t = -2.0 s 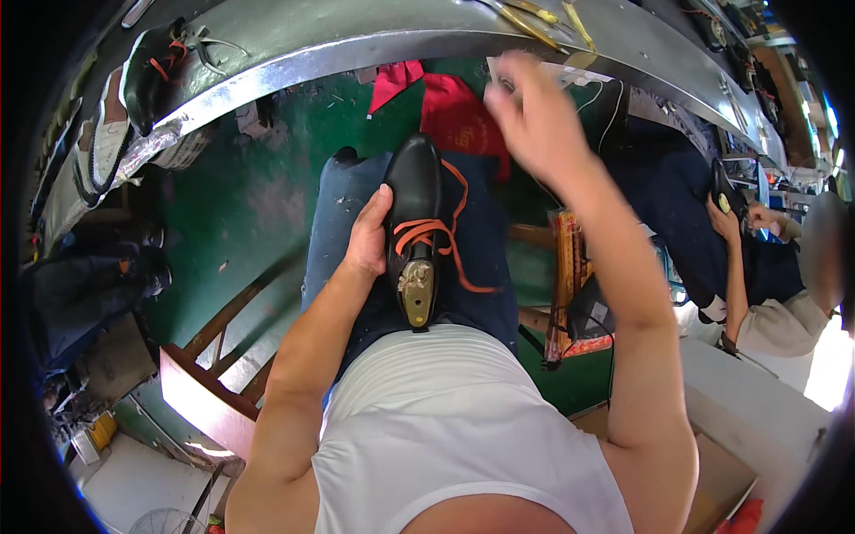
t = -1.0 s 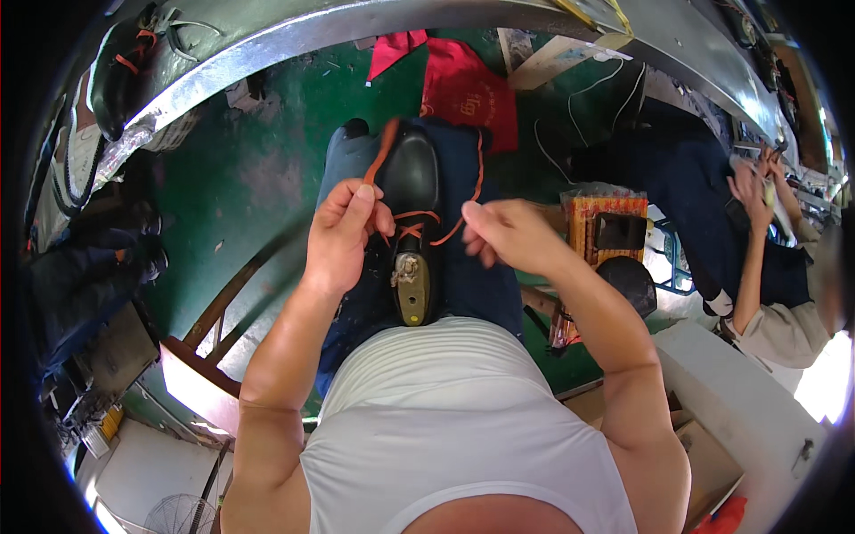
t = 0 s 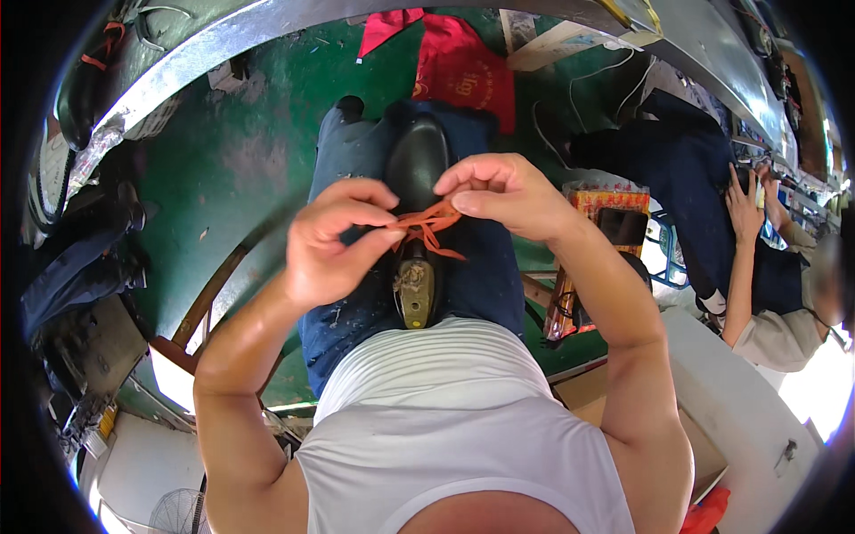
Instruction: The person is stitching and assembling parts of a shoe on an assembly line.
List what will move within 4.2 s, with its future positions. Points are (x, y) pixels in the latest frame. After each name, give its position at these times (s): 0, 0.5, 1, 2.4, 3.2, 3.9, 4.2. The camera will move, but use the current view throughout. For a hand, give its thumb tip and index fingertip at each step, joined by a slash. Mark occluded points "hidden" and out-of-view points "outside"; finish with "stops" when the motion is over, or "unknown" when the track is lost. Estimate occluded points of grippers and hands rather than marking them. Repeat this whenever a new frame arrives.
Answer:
left hand: (386, 226)/(387, 229) (443, 255)/(438, 224) (364, 234)/(355, 224) (274, 265)/(291, 248) (324, 261)/(317, 270) (421, 228)/(434, 219) (371, 261)/(381, 241)
right hand: (451, 197)/(434, 185) (453, 188)/(436, 187) (454, 181)/(441, 178) (508, 213)/(500, 206) (499, 202)/(499, 194) (431, 232)/(435, 235) (474, 232)/(479, 212)

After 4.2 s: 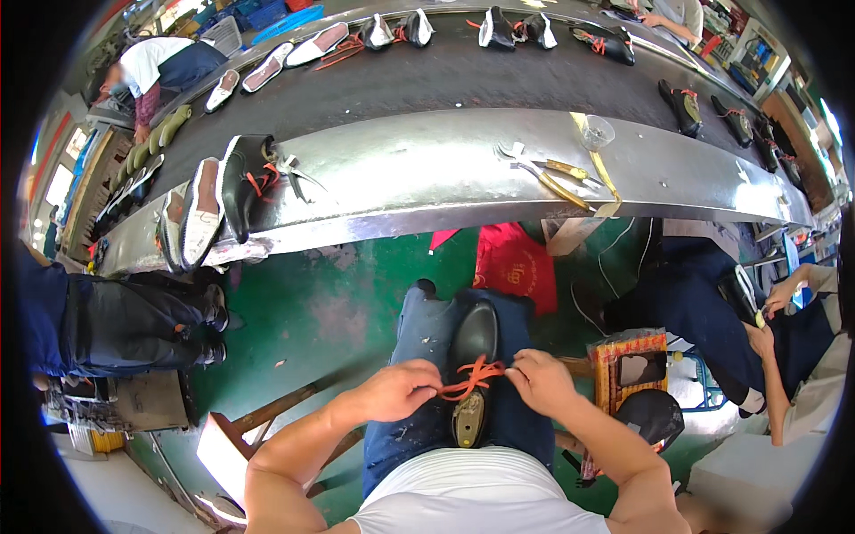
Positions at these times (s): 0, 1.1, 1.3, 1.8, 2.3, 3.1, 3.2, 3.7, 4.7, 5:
black shoe with orange laces: (473, 374) (533, 120) (514, 101) (555, 68) (615, 84) (617, 87) (617, 87) (617, 87) hidden hidden
lasting pliers with yellowish handles: (545, 172) (545, 172) (545, 172) (545, 172) (545, 172) (545, 172) (545, 172) (535, 182) (520, 366) (500, 384)
small dark nippers: (297, 176) (254, 343) (225, 457) hidden hidden hidden hidden (234, 470) stops
black shoe with orange laces: (415, 28) (415, 28) (415, 28) (415, 28) (415, 28) (449, 24) (443, 28) (376, 50) (475, 370) (471, 372)
left hand: (431, 392)/(440, 379) (268, 386)/(261, 366) (237, 463)/(232, 462) (212, 441)/(204, 450) (259, 131)/(253, 117) (451, 35)/(426, 39) (436, 32)/(425, 41) (367, 123)/(377, 109) (489, 313)/(495, 298) (465, 344)/(468, 300)
right hand: (509, 379)/(514, 366) (563, 104)/(547, 99) (534, 91)/(516, 87) (562, 46)/(558, 49) (613, 69)/(617, 71) (636, 124)/(634, 109) (627, 145)/(629, 133) (558, 227)/(563, 178) (516, 394)/(510, 388) (502, 422)/(494, 410)

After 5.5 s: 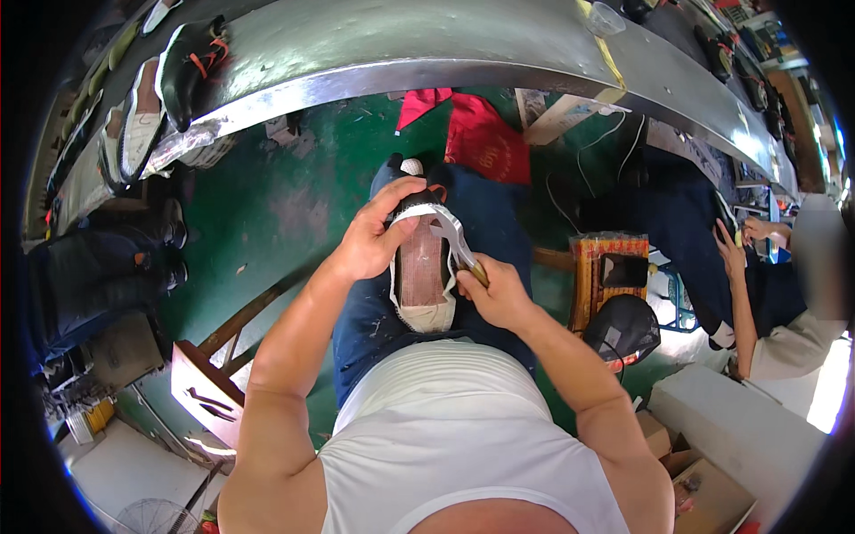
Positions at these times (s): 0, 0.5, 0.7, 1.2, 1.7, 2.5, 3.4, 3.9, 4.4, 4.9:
lasting pliers with yellowish handles: (458, 244) (465, 249) (476, 212) (493, 284) (473, 281) (493, 250) (550, 248) (503, 290) (492, 269) (496, 262)
black shoe with orange laces: (423, 263) (422, 259) (427, 259) (444, 253) (464, 259) (464, 243) (434, 241) (457, 254) (464, 256) (466, 254)
left hand: (411, 219)/(421, 183) (416, 208)/(418, 181) (420, 206)/(420, 178) (416, 276)/(418, 226) (431, 268)/(430, 242) (446, 263)/(448, 225) (425, 256)/(414, 159) (426, 260)/(427, 251) (426, 246)/(419, 228) (460, 266)/(431, 222)
right hand: (459, 275)/(459, 268) (477, 293)/(478, 284) (474, 254)/(473, 251) (507, 314)/(499, 286) (515, 296)/(507, 279) (512, 278)/(517, 268) (549, 267)/(533, 269) (516, 320)/(504, 288) (517, 294)/(523, 285) (522, 280)/(521, 246)

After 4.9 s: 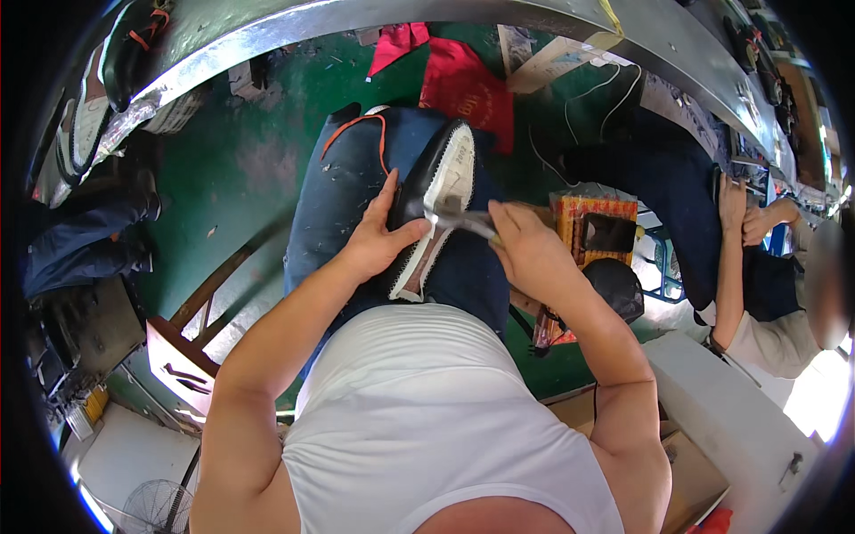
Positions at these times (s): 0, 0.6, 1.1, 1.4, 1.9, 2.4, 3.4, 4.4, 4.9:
lasting pliers with yellowish handles: (464, 222) (483, 222) (451, 183) (427, 253) (533, 35) (573, 9) stops
black shoe with orange laces: (432, 210) (425, 205) (428, 210) (430, 206) (409, 218) (407, 202) (396, 213) (413, 206) (416, 205)
left hand: (424, 223)/(395, 173) (418, 219)/(425, 177) (419, 237)/(384, 185) (410, 263)/(385, 198) (371, 164)/(429, 181) (368, 165)/(411, 176) (381, 211)/(386, 204) (412, 208)/(411, 198) (407, 198)/(409, 190)
right hand: (494, 242)/(493, 203) (489, 245)/(481, 250) (465, 205)/(483, 216) (448, 273)/(463, 264) (545, 74)/(565, 77) (438, 232)/(443, 218) (459, 230)/(496, 220) (419, 199)/(415, 203) (437, 204)/(436, 187)

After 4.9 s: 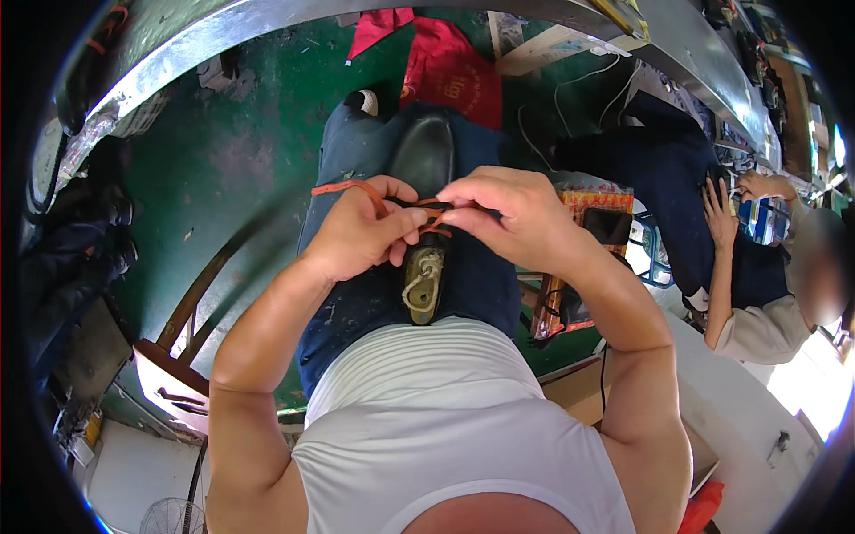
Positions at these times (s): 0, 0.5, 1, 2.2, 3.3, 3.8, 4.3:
lasting pliers with yellowish handles: (612, 16) (612, 16) (612, 16) (612, 16) outside outside outside
black shoe with orange laces: (425, 218) (426, 216) (424, 214) (424, 209) (354, 178) hidden hidden
left hand: (414, 210)/(412, 197) (438, 235)/(419, 216) (429, 233)/(415, 234) (403, 202)/(401, 194) (309, 281)/(300, 133) unknown
right hand: (451, 219)/(450, 200) (447, 230)/(454, 220) (442, 210)/(415, 192) (420, 200)/(400, 203) outside (572, 4)/outside (576, 24)/(584, 5)

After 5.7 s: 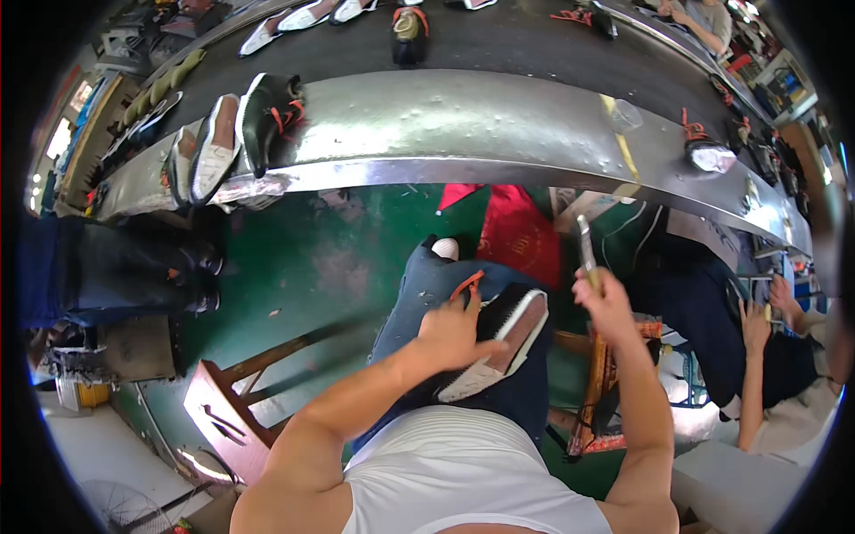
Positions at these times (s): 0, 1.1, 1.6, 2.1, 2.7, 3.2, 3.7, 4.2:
lasting pliers with yellowish handles: (588, 254) (521, 332) (511, 340) (512, 323) (502, 316) (527, 286) (513, 349) (520, 359)
black shoe with orange laces: (494, 344) (473, 334) (473, 335) (477, 335) (472, 330) (476, 329) (483, 328) (496, 329)
left hand: (503, 348)/(470, 290) (467, 283)/(466, 255) (466, 289)/(472, 262) (472, 288)/(475, 264) (457, 290)/(473, 259) (470, 279)/(476, 258) (456, 328)/(462, 286) (473, 372)/(466, 317)
right hand: (579, 285)/(578, 277) (518, 368)/(512, 360) (519, 363)/(496, 363) (522, 341)/(509, 350) (506, 336)/(511, 330) (525, 323)/(522, 328) (520, 376)/(526, 367) (537, 381)/(534, 356)

